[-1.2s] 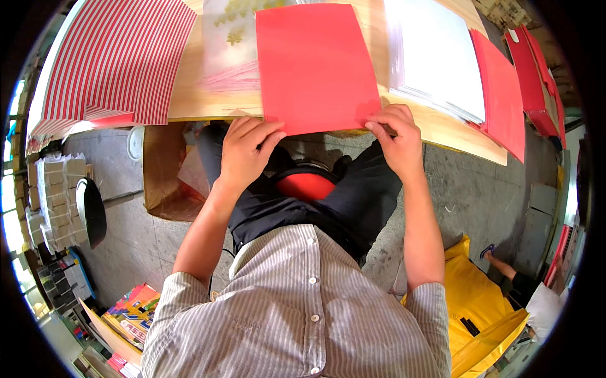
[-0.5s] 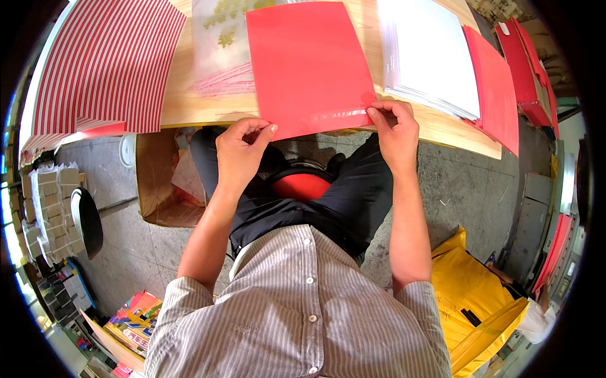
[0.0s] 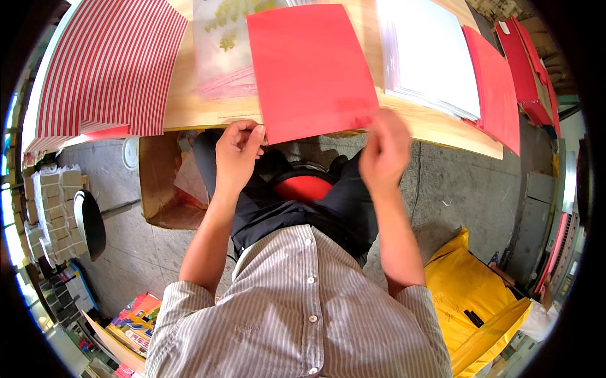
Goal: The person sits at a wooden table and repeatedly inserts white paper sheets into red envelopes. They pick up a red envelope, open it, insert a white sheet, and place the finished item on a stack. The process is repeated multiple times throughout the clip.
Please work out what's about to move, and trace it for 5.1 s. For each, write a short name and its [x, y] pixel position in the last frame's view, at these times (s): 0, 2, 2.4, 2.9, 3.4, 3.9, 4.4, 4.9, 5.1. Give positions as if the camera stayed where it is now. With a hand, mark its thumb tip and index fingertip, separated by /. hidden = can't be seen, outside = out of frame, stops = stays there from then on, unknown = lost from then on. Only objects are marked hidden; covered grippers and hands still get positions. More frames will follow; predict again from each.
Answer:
red paper pack in clear sleeve: [312, 72] [313, 63] [348, 21] [449, 74] [513, 104] [501, 93] [494, 85] stops
left hand: [262, 128]/[260, 128] [283, 114]/[284, 96] [284, 137]/[257, 74] [395, 107]/[385, 46] [297, 105]/[289, 71] [299, 104]/[290, 69] [311, 106]/[298, 74] [214, 99]/[197, 76] [36, 136]/[23, 105]
right hand: [366, 125]/[368, 112] [346, 108]/[341, 99] [408, 125]/[411, 95] [463, 165]/[466, 146] [514, 138]/[513, 135] [510, 133]/[502, 135] [517, 142]/[506, 148] [341, 89]/[337, 78] [290, 75]/[286, 54]

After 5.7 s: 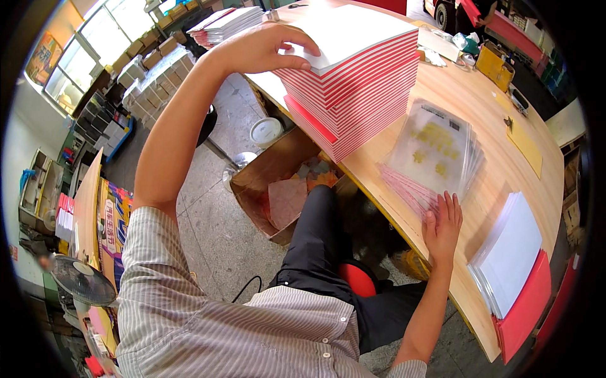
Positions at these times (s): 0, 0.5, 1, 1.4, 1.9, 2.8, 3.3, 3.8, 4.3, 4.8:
bundle of white paper sheets: [346, 34] [346, 31] [347, 32] [348, 32] [353, 27] outside [447, 227] [436, 209] [432, 255] [408, 300]
left hand: [306, 64]/[316, 53] [306, 63]/[317, 52] [306, 63]/[317, 52] [306, 60]/[317, 52] [302, 53]/[315, 39] outside [399, 169]/[399, 161] [405, 174]/[410, 161] [407, 213]/[414, 195] [425, 188]/[431, 175]
right hand: [432, 214]/[441, 197] [433, 214]/[442, 199] [434, 214]/[443, 199] [435, 214]/[443, 201] [436, 214]/[442, 203] [455, 216]/[463, 204] [474, 281]/[480, 260] [457, 259]/[459, 252] [437, 307]/[452, 294] [406, 349]/[419, 338]

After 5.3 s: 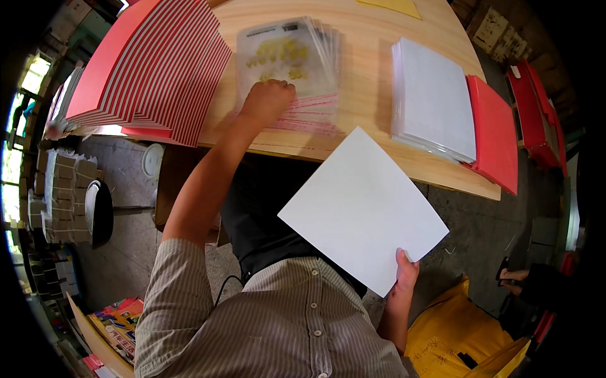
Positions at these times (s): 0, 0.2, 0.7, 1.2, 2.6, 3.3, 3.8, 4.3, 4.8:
bundle of white paper sheets: [365, 210] [363, 209] [363, 209] [363, 207] [377, 216] [378, 214] [379, 213] [378, 213] [364, 208]
clear printed plastic sleeve: [281, 60] [278, 61] [280, 60] [283, 60] [315, 118] [313, 123] [313, 128] [316, 125] [312, 116]
left hand: [285, 99]/[284, 97] [283, 100]/[283, 98] [282, 101]/[283, 98] [282, 91]/[281, 89] [332, 158]/[330, 157] [318, 172]/[321, 169] [303, 199]/[307, 185] [310, 201]/[311, 188] [325, 196]/[324, 187]
right hand: [400, 251]/[405, 234] [400, 249]/[404, 233] [397, 250]/[402, 234] [397, 250]/[403, 233] [401, 265]/[408, 253] [402, 260]/[407, 249] [404, 260]/[411, 248] [403, 259]/[409, 248] [393, 254]/[396, 241]

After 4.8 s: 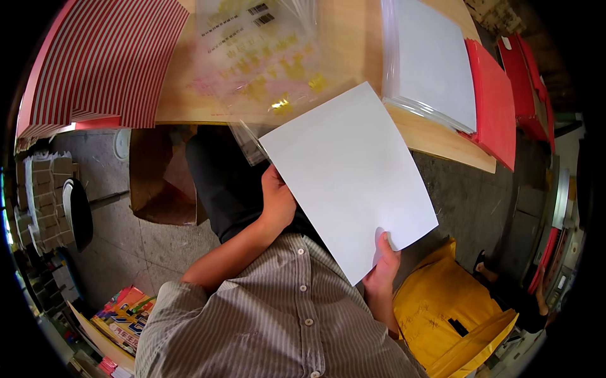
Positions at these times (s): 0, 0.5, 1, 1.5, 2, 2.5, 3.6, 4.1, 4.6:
bundle of white paper sheets: [348, 180] [331, 183] [337, 176] [329, 161] [328, 156] [334, 124] [312, 82] [312, 87] [312, 87]
clear printed plastic sleeve: [282, 76] [267, 81] [286, 91] [285, 89] [287, 88] [304, 95] [308, 78] [313, 93] [314, 97]
left hand: [302, 169]/[301, 159] [313, 168]/[321, 164] [328, 195]/[337, 193] [306, 175]/[329, 175] [306, 178]/[332, 179] [329, 187]/[331, 178] [316, 160]/[326, 155] [289, 165]/[302, 162] [346, 211]/[351, 203]
right hand: [382, 233]/[384, 216] [374, 234]/[371, 216] [372, 229]/[373, 210] [369, 213]/[369, 197] [368, 218]/[367, 204] [367, 187]/[365, 172] [342, 137]/[340, 127] [391, 162]/[381, 159] [386, 155]/[381, 147]

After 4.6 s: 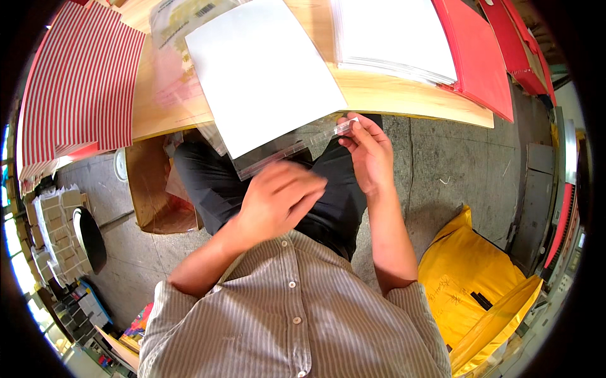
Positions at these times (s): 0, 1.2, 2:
thin clear adhesive backing strip: [298, 146] [260, 165] [181, 199]
left hand: [317, 191]/[319, 180] [338, 125]/[347, 123] [174, 216]/[173, 216]
right hand: [357, 124]/[351, 117] [357, 112]/[349, 111] [366, 109]/[360, 110]

